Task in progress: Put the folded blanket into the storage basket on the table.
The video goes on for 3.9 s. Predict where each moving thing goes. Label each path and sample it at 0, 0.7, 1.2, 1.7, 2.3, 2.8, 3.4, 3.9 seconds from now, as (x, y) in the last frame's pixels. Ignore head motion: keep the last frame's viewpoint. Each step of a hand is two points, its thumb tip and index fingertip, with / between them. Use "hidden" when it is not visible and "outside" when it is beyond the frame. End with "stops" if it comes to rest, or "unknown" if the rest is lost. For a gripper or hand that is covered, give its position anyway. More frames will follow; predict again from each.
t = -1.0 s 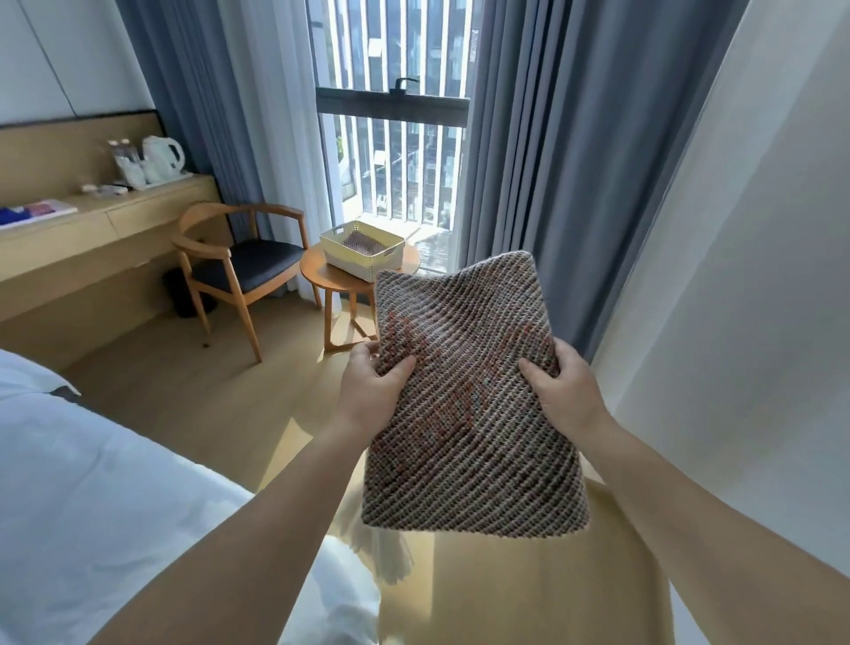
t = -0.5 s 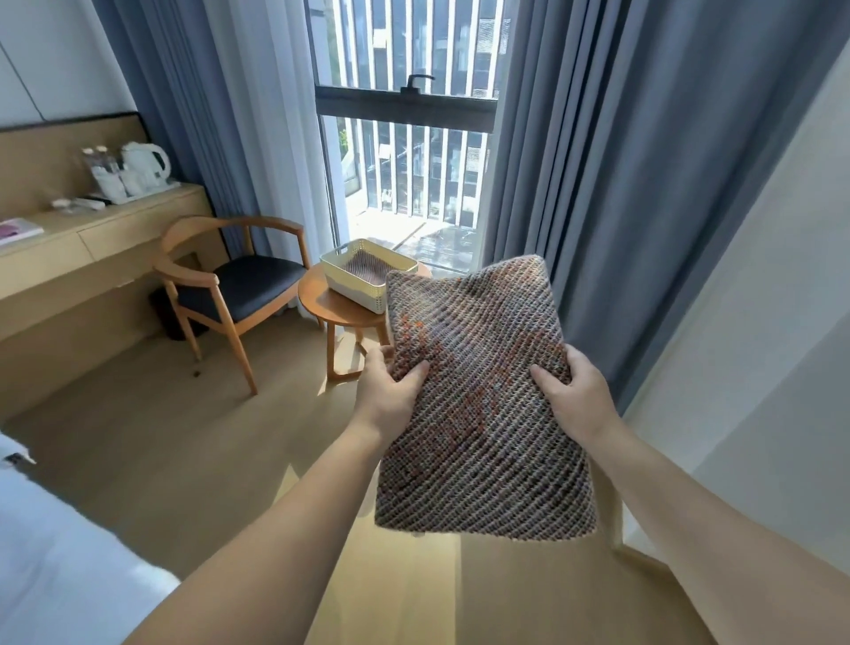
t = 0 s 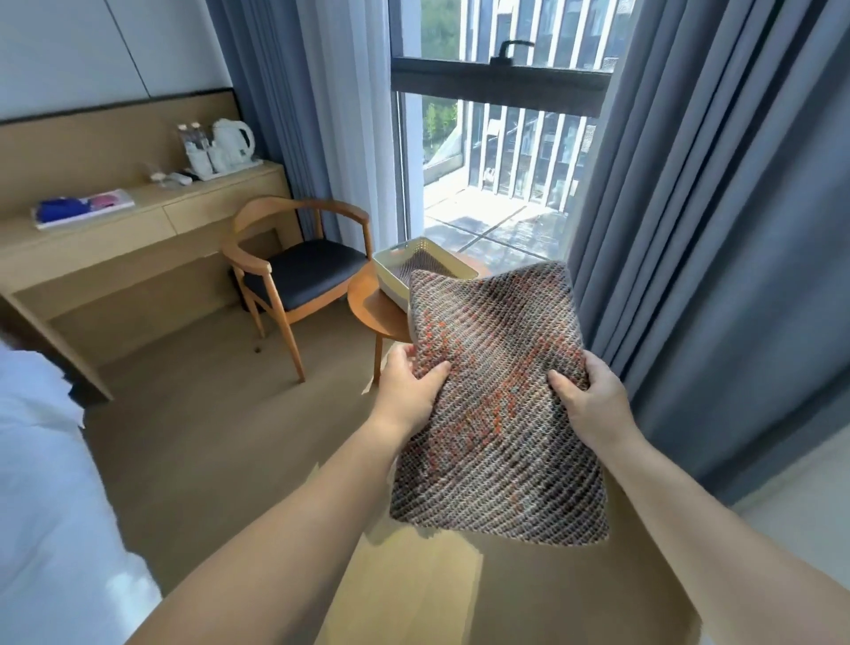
folded gray and orange knitted blanket: (498, 402) (467, 276) (455, 208) (453, 187) (429, 263) stops
left hand: (449, 361)/(425, 348) (431, 258)/(413, 253) (427, 196)/(413, 194) (430, 181)/(416, 184) (403, 265)/(393, 268) (406, 259)/(394, 251) (424, 268)/(409, 267) (426, 273)/(411, 267)
right hand: (551, 369)/(553, 351) (500, 262)/(492, 251) (481, 194)/(478, 182) (472, 175)/(467, 168) (443, 247)/(439, 242) (430, 252)/(427, 241) (441, 263)/(443, 259) (447, 263)/(446, 256)

